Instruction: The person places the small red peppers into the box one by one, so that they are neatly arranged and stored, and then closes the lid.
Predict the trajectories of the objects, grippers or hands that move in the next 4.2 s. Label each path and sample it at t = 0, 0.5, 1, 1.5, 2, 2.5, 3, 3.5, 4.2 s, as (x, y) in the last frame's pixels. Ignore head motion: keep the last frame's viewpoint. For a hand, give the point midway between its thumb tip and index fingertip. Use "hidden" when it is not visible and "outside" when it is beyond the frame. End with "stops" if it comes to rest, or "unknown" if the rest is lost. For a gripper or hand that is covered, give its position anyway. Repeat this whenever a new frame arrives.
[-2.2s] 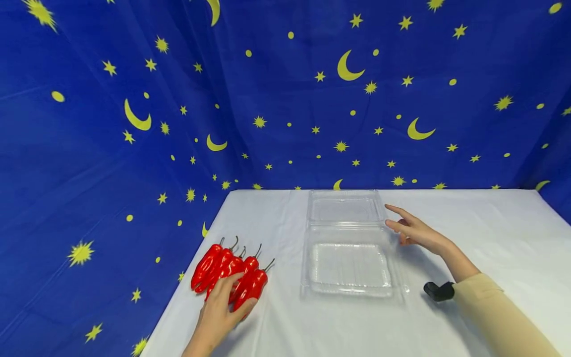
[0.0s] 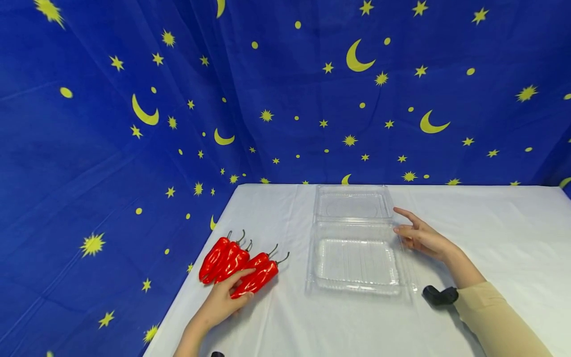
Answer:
long red pepper with curved stem: (256, 280) (250, 267) (254, 237) (281, 225) (318, 229) (349, 242) (362, 257) (367, 267) (362, 273)
left hand: (253, 283) (246, 267) (248, 240) (276, 227) (313, 231) (343, 242) (355, 258) (361, 268) (357, 274)

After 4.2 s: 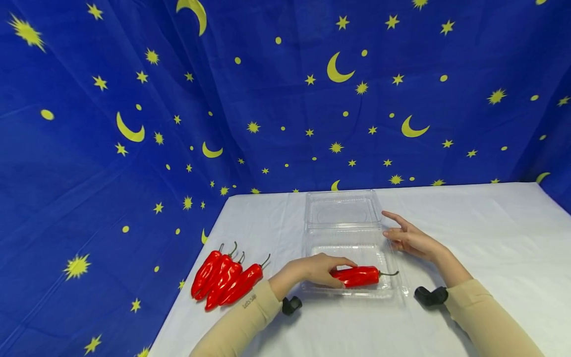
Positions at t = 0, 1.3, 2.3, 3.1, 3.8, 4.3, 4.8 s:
left hand: (349, 278) (324, 235) (237, 232) (235, 259) (251, 275) stops

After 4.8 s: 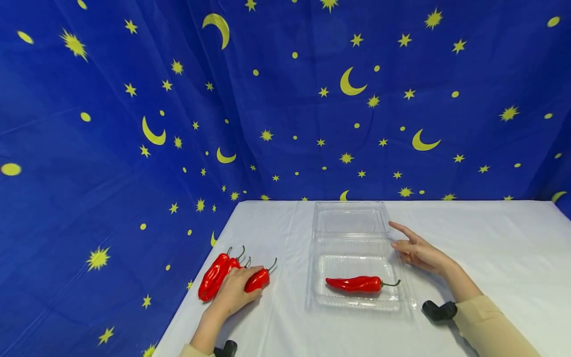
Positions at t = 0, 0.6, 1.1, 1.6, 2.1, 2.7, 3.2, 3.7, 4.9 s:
plump red pepper: (252, 284) (249, 256) (271, 235) (321, 247) (351, 267) (358, 283) (360, 287) (361, 290) (354, 291)
left hand: (259, 280) (256, 251) (276, 233) (328, 246) (360, 269) (368, 285) (369, 290) (371, 290) (260, 216)

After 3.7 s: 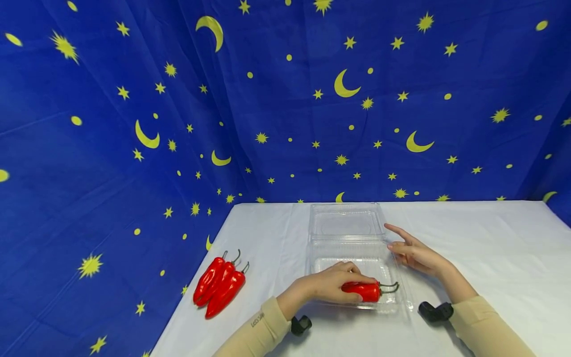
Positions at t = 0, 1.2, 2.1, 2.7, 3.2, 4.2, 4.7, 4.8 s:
tapered red pepper: (226, 293) (226, 293) (226, 293) (226, 293) (228, 290) (232, 257) (262, 234) (269, 231)
left hand: (367, 292) (255, 219) (241, 259) (247, 274) (244, 280) (243, 249) (272, 231) (279, 228)

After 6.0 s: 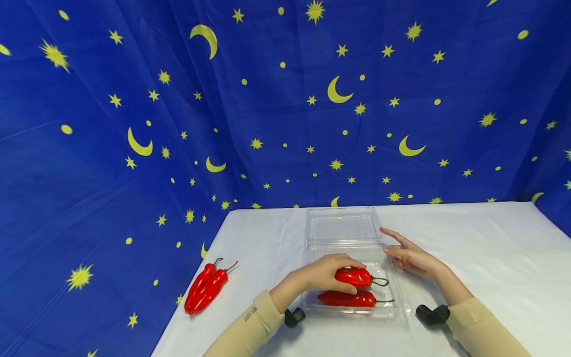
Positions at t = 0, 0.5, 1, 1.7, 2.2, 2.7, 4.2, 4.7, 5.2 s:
small red pepper: (210, 291) (210, 291) (210, 291) (210, 291) (210, 291) (210, 291) (210, 291) (213, 284) (218, 279)
left hand: (360, 281) (360, 292) (360, 292) (358, 285) (356, 284) (353, 278) (218, 256) (219, 268) (225, 274)

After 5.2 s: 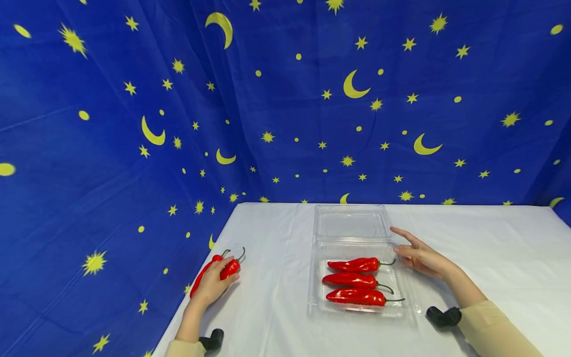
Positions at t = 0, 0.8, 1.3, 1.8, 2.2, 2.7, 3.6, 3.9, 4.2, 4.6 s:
small red pepper: (227, 272) (229, 271) (231, 245) (256, 221) (277, 209) (327, 207) (361, 257) (361, 264) (360, 271) (360, 278)
left hand: (233, 267) (234, 267) (236, 241) (259, 218) (281, 206) (331, 207) (371, 260) (371, 270) (368, 276) (368, 283)

